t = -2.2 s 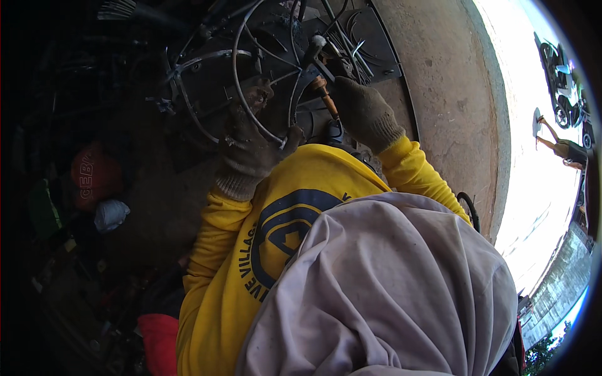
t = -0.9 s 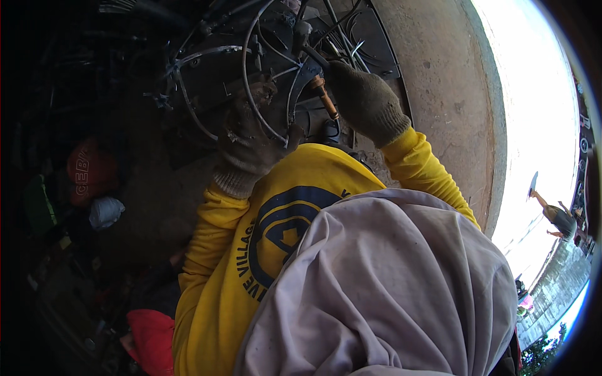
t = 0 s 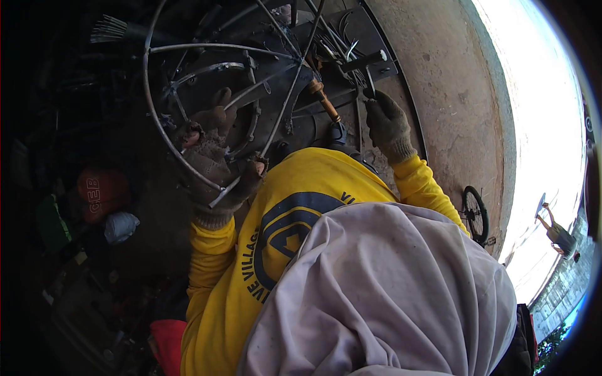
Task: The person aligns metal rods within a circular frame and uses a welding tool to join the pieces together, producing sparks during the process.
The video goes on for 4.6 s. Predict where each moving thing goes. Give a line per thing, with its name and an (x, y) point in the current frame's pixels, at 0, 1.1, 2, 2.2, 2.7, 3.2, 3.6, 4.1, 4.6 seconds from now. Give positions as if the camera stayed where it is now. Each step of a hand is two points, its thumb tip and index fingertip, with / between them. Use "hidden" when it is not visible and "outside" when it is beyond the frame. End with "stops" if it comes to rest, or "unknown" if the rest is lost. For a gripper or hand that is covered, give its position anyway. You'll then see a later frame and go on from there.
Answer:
domed metal rod frame: (229, 80) (192, 99) (248, 75) (262, 65) (257, 58) (256, 57) (254, 58) (191, 79) (176, 96)
metal hammer: (367, 70) (362, 83) (358, 87) (355, 85) (334, 64) (322, 66) (322, 67) (325, 47) (249, 42)
left hand: (259, 163)/(225, 112) (215, 231)/(172, 187) (277, 161)/(229, 117) (293, 135)/(253, 94) (290, 124)/(242, 93) (285, 120)/(237, 91) (286, 126)/(243, 90) (242, 186)/(176, 138) (242, 207)/(154, 182)
right hand: (369, 103)/(369, 97) (359, 111)/(364, 105) (356, 114)/(362, 108) (354, 114)/(358, 106) (340, 103)/(341, 88) (335, 105)/(335, 88) (336, 106)/(336, 90) (335, 77)/(335, 70) (277, 69)/(275, 58)

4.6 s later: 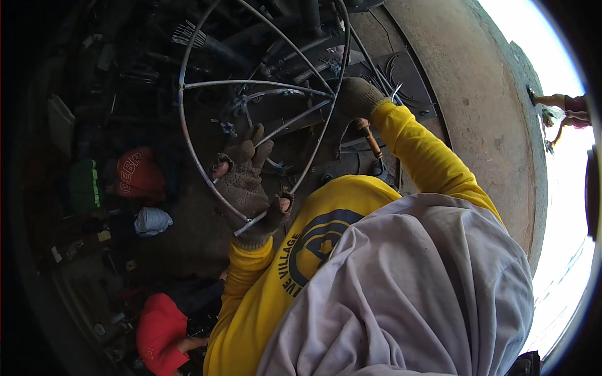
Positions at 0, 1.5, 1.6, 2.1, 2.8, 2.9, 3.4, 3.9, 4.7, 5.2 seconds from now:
domed metal rod frame: (259, 102) (279, 95) (281, 93) (357, 128) (381, 161) (373, 170) (364, 165) (353, 174) stops
metal hammer: (310, 74) (300, 80) (300, 80) (300, 80) (300, 80) (300, 80) (300, 80) (319, 78) (350, 77) (366, 137)
left hand: (293, 200)/(228, 160) (290, 205)/(219, 140) (279, 203)/(216, 136) (249, 124)/(300, 118) (372, 207)/(321, 158) (384, 219)/(328, 175) (372, 208)/(311, 180) (369, 201)/(323, 209) (368, 186)/(326, 191) (368, 186)/(333, 187)
right hand: (331, 101)/(330, 92) (351, 109)/(351, 87) (359, 105)/(359, 86) (454, 111)/(406, 52) (487, 133)/(442, 139) (481, 142)/(436, 150) (441, 113)/(408, 126) (363, 115)/(364, 100) (362, 104)/(355, 99) (388, 152)/(379, 144)

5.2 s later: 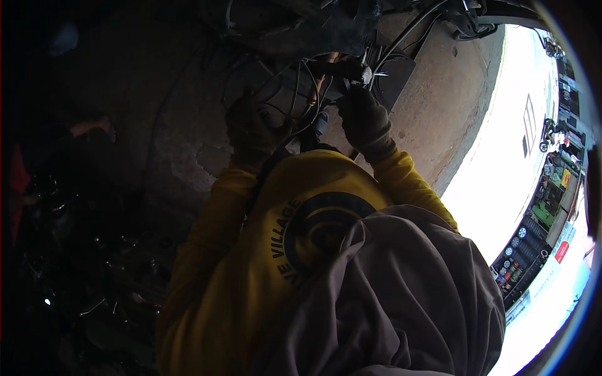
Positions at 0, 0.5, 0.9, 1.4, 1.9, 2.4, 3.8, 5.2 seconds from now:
domed metal rod frame: (284, 92) (281, 90) (286, 89) (286, 90) (290, 85) (315, 60) (377, 24) (370, 15)
metal hammer: (346, 74) (326, 65) (341, 65) (338, 66) (332, 54) (367, 27) outside hidden
left hand: (288, 116)/(256, 90) (295, 117)/(269, 96) (297, 119)/(265, 91) (298, 119)/(265, 90) (304, 109)/(268, 76) (340, 73)/(309, 36) (410, 21)/outside (402, 22)/outside
right hand: (341, 105)/(341, 91) (334, 92)/(330, 80) (337, 88)/(334, 73) (341, 93)/(331, 77) (345, 82)/(332, 65) (376, 53)/(368, 42) outside unknown

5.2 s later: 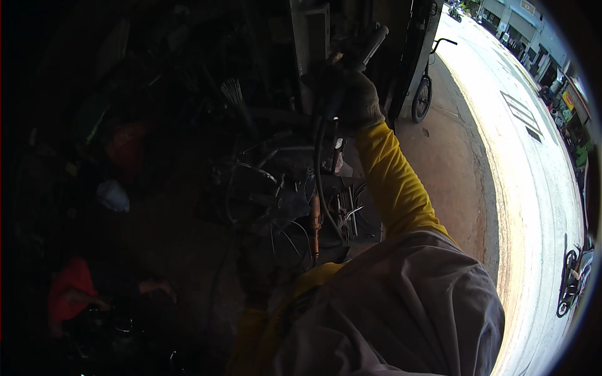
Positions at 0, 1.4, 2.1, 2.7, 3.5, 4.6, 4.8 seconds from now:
domed metal rod frame: (280, 243) (259, 189) (258, 186) (254, 192) stops
black welding electrode holder: (357, 64) (367, 173) (370, 206) (388, 243) (382, 251) (380, 227) (374, 228)
left hand: (284, 267)/(255, 244) (264, 196)/(226, 172) (245, 171)/(227, 159) (232, 92)/(228, 96) (236, 90)/(232, 92) (321, 210)/(317, 202) (331, 218)/(327, 213)
right hand: (346, 70)/(336, 64) (358, 201)/(362, 187) (358, 229)/(363, 212) (366, 260)/(383, 243) (362, 269)/(386, 249) (360, 251)/(365, 231) (359, 259)/(359, 237)

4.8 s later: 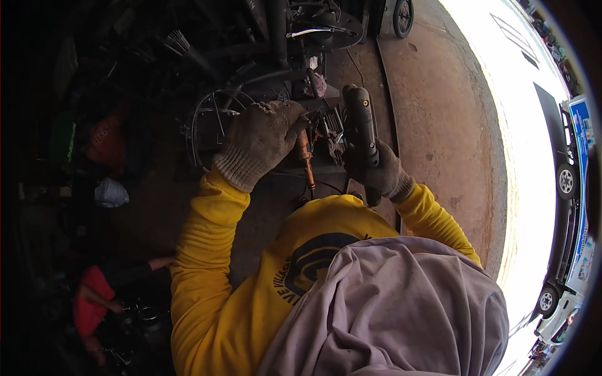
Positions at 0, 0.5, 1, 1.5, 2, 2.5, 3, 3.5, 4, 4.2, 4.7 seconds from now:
domed metal rod frame: (221, 122) (221, 122) (221, 122) (221, 122) (221, 122) (221, 122) (221, 122) (221, 122) (235, 126) stops
black welding electrode holder: (363, 132) (355, 137) (344, 136) (337, 137) (334, 146) (329, 152) (328, 150) (398, 130) (406, 135) (411, 145) (418, 150)
thin welding rod: hidden hidden (198, 172) (193, 175) (203, 178) (205, 182) (205, 177) (365, 51) (386, 69) (397, 79) (407, 86)
left hand: (303, 123)/(297, 118) (321, 122)/(316, 110) (311, 125)/(316, 106) (296, 128)/(300, 116) (304, 137)/(303, 128) (301, 141)/(300, 129) (304, 138)/(304, 126) (305, 174)/(291, 147) (226, 120)/(179, 107) (230, 121)/(186, 113) (233, 121)/(193, 109)
right hand: (353, 170)/(349, 145) (356, 180)/(350, 155) (348, 182)/(342, 151) (341, 184)/(336, 153) (338, 186)/(344, 155) (339, 193)/(338, 161) (333, 189)/(341, 170) (389, 144)/(382, 136) (391, 152)/(387, 143) (394, 159)/(391, 150) (401, 162)/(398, 153)

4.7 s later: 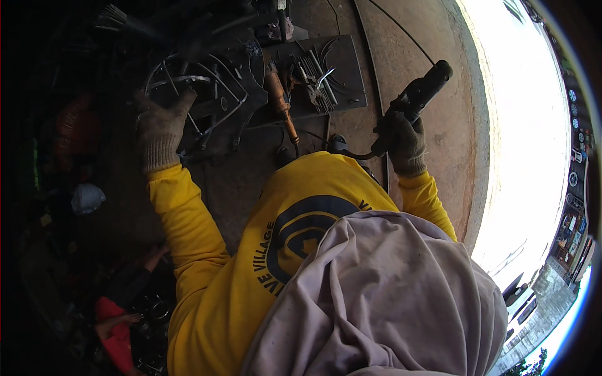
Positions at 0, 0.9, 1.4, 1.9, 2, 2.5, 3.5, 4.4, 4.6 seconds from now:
domed metal rod frame: (199, 94) (264, 170) (266, 153) (260, 154) (260, 153) (257, 158) (254, 156) (257, 149) (260, 146)
black welding electrode holder: (416, 100) (401, 69) (396, 91) (401, 114) (402, 115) (406, 117) (401, 116) (403, 108) (403, 110)
thin welding rod: (403, 29) (375, 38) (347, 64) (341, 90) (343, 92) (331, 101) (325, 103) (328, 92) (327, 95)
left hand: (191, 91)/(140, 90) (278, 190)/(228, 200) (276, 171)/(231, 175) (272, 170)/(229, 169) (271, 172)/(228, 169) (267, 171)/(225, 169) (265, 169)/(226, 167) (266, 168)/(240, 162) (269, 169)/(246, 162)
right hand: (398, 113)/(392, 102) (395, 96)/(386, 84) (391, 119)/(383, 106) (389, 139)/(387, 124) (390, 141)/(387, 125) (393, 142)/(393, 127) (391, 142)/(389, 126) (392, 132)/(389, 123) (394, 134)/(391, 123)

